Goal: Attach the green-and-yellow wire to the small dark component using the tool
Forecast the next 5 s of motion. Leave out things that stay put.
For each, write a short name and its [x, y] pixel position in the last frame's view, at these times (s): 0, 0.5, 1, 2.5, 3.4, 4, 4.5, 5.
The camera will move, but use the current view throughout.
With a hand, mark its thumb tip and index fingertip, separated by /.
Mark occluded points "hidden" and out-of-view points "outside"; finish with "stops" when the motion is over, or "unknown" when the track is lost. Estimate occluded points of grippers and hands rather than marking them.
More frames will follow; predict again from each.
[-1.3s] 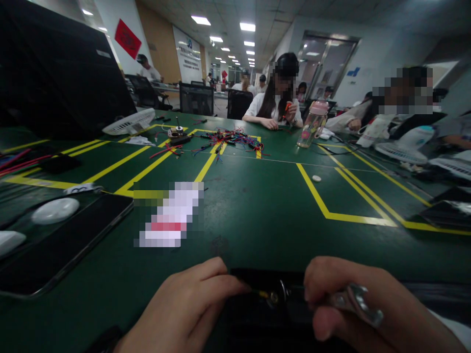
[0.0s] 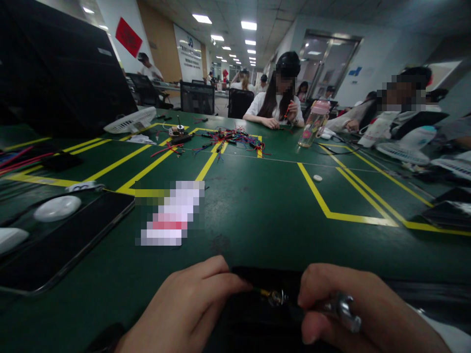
silver open-end wrench: [330, 306] [330, 304] [342, 278] [327, 304] [326, 302] [334, 299] [326, 301] [339, 295]
left hand: [229, 288]/[266, 284] [229, 288]/[261, 292] [230, 289]/[263, 291] [229, 289]/[262, 293] [228, 288]/[264, 292] [228, 290]/[261, 297] [227, 290]/[263, 292] [230, 289]/[265, 290]
right hand: [295, 323]/[315, 332] [294, 305]/[310, 325] [312, 282]/[313, 295] [303, 308]/[301, 317] [299, 303]/[296, 318] [301, 306]/[305, 321] [297, 300]/[293, 322] [303, 300]/[314, 314]

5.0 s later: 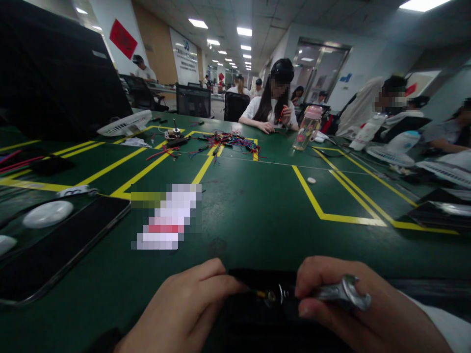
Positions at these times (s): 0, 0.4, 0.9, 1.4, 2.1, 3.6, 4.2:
silver open-end wrench: [330, 292] [320, 298] [323, 280] [316, 307] [327, 282] [318, 298] [322, 301]
right hand: [297, 298]/[307, 312] [295, 303]/[293, 311] [291, 286]/[296, 293] [281, 312]/[294, 317] [295, 290]/[307, 303] [293, 300]/[291, 315] [290, 310]/[299, 318]

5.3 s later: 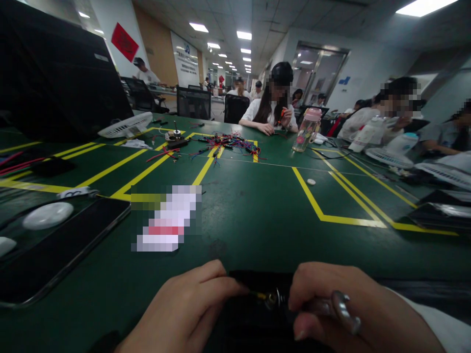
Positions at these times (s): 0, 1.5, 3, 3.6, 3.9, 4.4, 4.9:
silver open-end wrench: [324, 307] [333, 294] [326, 307] [324, 314] [325, 309] [327, 317] [333, 295]
left hand: [227, 293]/[256, 296] [227, 293]/[246, 285] [227, 294]/[248, 292] [233, 278]/[246, 270] [225, 292]/[243, 285] [224, 295]/[243, 291] [225, 295]/[244, 291]
right hand: [285, 313]/[301, 324] [299, 296]/[304, 315] [296, 305]/[292, 327] [288, 311]/[298, 325] [288, 305]/[302, 329] [294, 314]/[295, 333] [300, 298]/[305, 316]

